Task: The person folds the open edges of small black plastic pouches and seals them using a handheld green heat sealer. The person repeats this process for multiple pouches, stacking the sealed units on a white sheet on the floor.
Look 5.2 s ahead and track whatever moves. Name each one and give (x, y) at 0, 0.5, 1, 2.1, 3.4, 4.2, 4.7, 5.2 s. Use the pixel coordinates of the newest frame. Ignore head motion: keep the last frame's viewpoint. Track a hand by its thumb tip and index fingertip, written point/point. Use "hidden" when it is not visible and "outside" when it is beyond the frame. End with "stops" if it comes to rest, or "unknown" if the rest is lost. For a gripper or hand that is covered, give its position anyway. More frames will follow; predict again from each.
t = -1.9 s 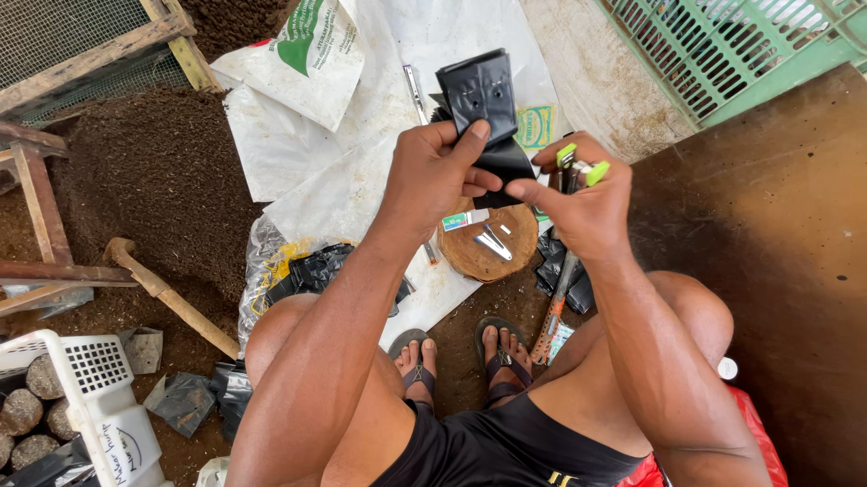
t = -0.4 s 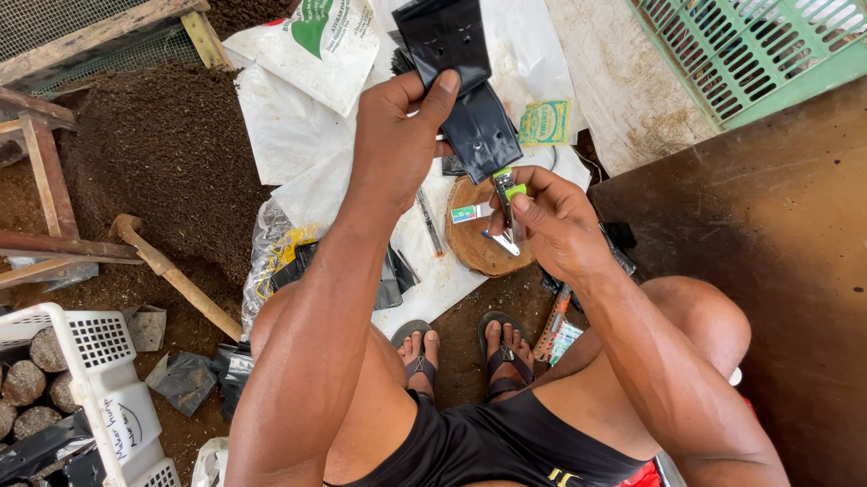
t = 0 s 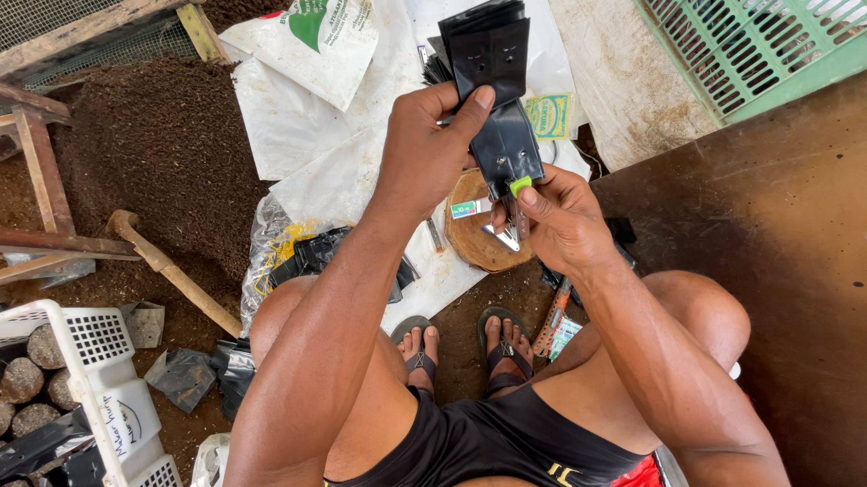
stack of black plastic pouches: (492, 92) (498, 94) (494, 95) (499, 103) (502, 103) (495, 90) (489, 88) (511, 103)
green-tipped metal stapler (sealer): (520, 203) (518, 204) (531, 196) (587, 182) (584, 175) (521, 206) (531, 200) (531, 202)
left hand: (489, 96)/(498, 109) (494, 98)/(505, 109) (489, 98)/(500, 109) (493, 110)/(504, 117) (498, 98)/(507, 118) (485, 93)/(500, 107) (482, 89)/(494, 107) (505, 105)/(512, 119)
right hand: (524, 191)/(506, 176) (522, 191)/(507, 184) (539, 183)/(514, 175) (540, 180)/(544, 184) (538, 178)/(542, 170) (531, 195)/(511, 179) (541, 186)/(521, 178) (536, 187)/(517, 179)

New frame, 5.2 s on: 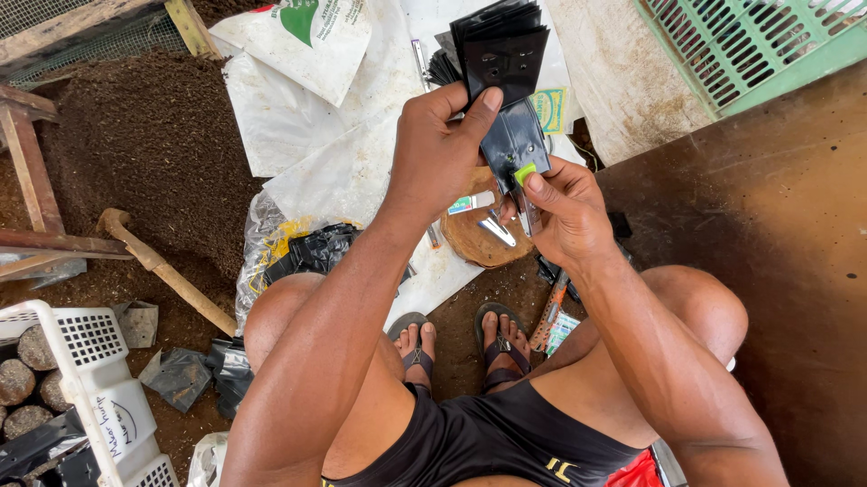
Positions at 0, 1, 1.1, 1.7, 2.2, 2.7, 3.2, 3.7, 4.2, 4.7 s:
stack of black plastic pouches: (504, 92) (496, 90) (499, 91) (502, 91) (512, 109) (508, 103) (505, 97) (455, 54) (478, 67) (481, 77)
green-tipped metal stapler (sealer): (526, 193) (545, 181) (544, 181) (546, 176) (617, 158) (596, 160) (599, 159) (510, 194) (513, 191) (520, 194)
left hand: (498, 95)/(505, 109) (490, 92)/(500, 111) (491, 92)/(499, 112) (494, 96)/(506, 105) (514, 153)/(520, 135) (508, 110)/(513, 133) (505, 110)/(508, 120) (457, 62)/(466, 86) (479, 79)/(490, 90) (482, 87)/(490, 98)
right hand: (530, 178)/(512, 170) (553, 164)/(531, 157) (553, 165)/(533, 156) (557, 158)/(538, 150) (567, 149)/(560, 145) (543, 151)/(551, 157) (557, 147)/(556, 157) (523, 182)/(493, 163) (524, 182)/(507, 167) (528, 180)/(512, 172)

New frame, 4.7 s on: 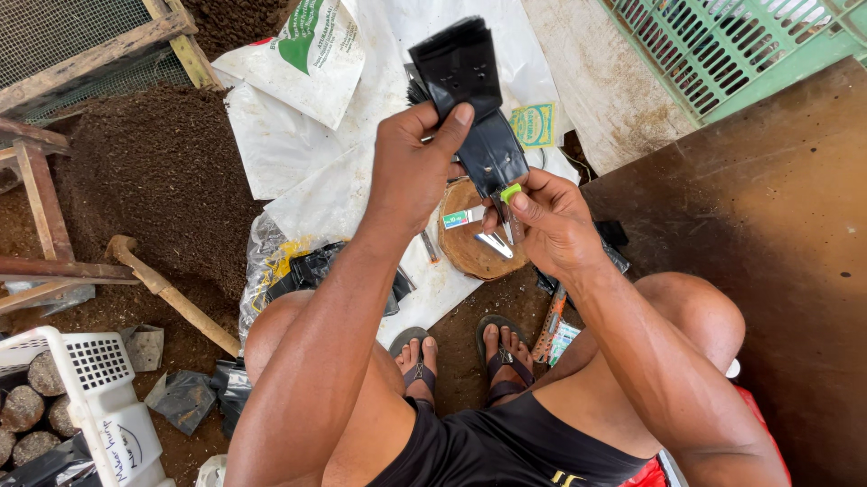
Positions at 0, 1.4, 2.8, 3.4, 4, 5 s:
stack of black plastic pouches: (467, 101) (487, 115) (482, 115) (498, 118) (505, 124) (472, 104)
green-tipped metal stapler (sealer): (509, 210) (508, 206) (575, 182) (583, 170) (599, 170) (512, 210)
left hand: (468, 111)/(477, 121) (485, 124)/(494, 133) (481, 130)/(490, 133) (495, 129)/(504, 147) (501, 138)/(502, 149) (473, 112)/(482, 123)
right hand: (516, 196)/(501, 189) (510, 194)/(500, 182) (526, 183)/(533, 185) (523, 172)/(543, 167) (553, 159)/(558, 172) (521, 198)/(500, 185)

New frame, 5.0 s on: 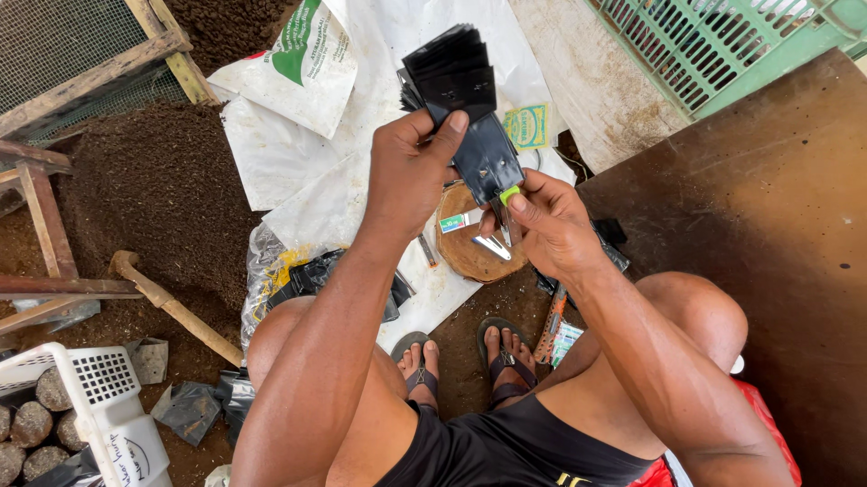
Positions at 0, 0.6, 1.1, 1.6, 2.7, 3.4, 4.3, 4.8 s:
stack of black plastic pouches: (463, 108) (484, 116) (484, 115) (475, 115) (476, 117) (499, 136) (480, 126) (441, 97)
green-tipped metal stapler (sealer): (507, 211) (511, 209) (509, 208) (523, 199) (529, 193) (600, 179) (571, 184) (505, 216)
left hand: (464, 116)/(474, 126) (482, 125)/(492, 130) (482, 125)/(492, 130) (476, 124)/(487, 129) (476, 127)/(488, 130) (500, 156)/(506, 157) (480, 131)/(489, 137) (443, 107)/(455, 112)
right hand: (515, 199)/(495, 187) (516, 197)/(498, 183) (513, 198)/(500, 185) (531, 184)/(513, 181) (540, 183)/(518, 172) (550, 174)/(549, 143) (532, 179)/(531, 184) (507, 205)/(490, 193)

